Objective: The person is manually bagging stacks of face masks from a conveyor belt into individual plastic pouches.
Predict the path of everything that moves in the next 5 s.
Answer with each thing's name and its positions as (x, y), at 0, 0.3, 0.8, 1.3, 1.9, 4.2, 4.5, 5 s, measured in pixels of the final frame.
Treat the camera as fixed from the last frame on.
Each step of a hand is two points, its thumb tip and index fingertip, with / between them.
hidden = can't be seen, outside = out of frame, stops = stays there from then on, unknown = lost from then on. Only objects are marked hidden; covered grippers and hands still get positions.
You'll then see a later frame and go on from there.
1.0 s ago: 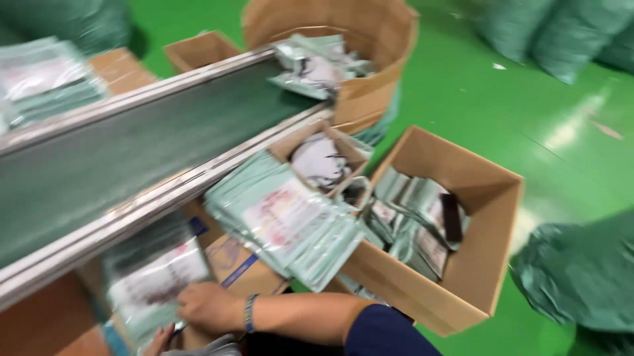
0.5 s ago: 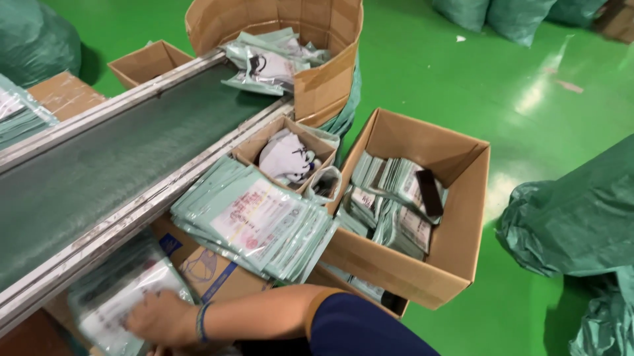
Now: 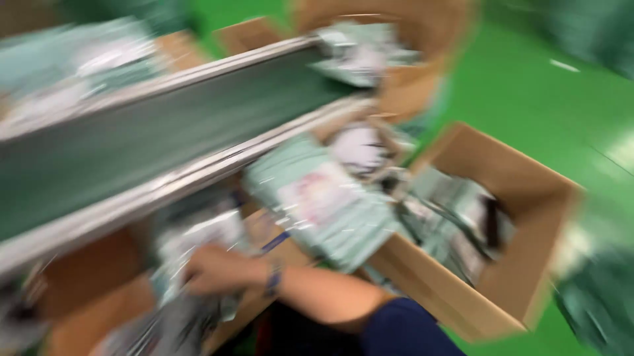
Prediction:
mint green plastic mask pouch: (203, 249) (252, 237) (289, 297) (307, 292) (314, 295) (358, 53) stops
stack of grey face masks: (188, 306) (170, 300) hidden hidden hidden hidden hidden hidden
stack of grey face masks with black loops: hidden outside outside outside outside (35, 124) (135, 244) (189, 320)
right hand: (194, 287)/(189, 286) (185, 326)/(160, 293) outside/(203, 330) (247, 309)/(244, 306) (272, 288)/(266, 291) (272, 256)/(274, 252) (208, 271)/(201, 237) (221, 302)/(207, 282)

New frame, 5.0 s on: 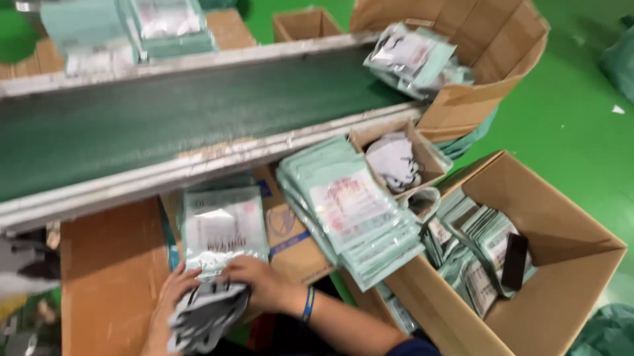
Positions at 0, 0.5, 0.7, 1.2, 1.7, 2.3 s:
stack of grey face masks with black loops: (208, 313) (199, 314) (211, 318) (193, 315) outside outside
left hand: (205, 298)/(203, 277) (222, 317)/(199, 274) (224, 311)/(209, 281) (224, 324)/(216, 290) (223, 344)/(219, 295) (248, 338)/(249, 314)
right hand: (231, 296)/(221, 274) (240, 303)/(235, 270) (248, 301)/(240, 274) (249, 312)/(240, 286) (254, 278)/(246, 268) (246, 262)/(231, 255)

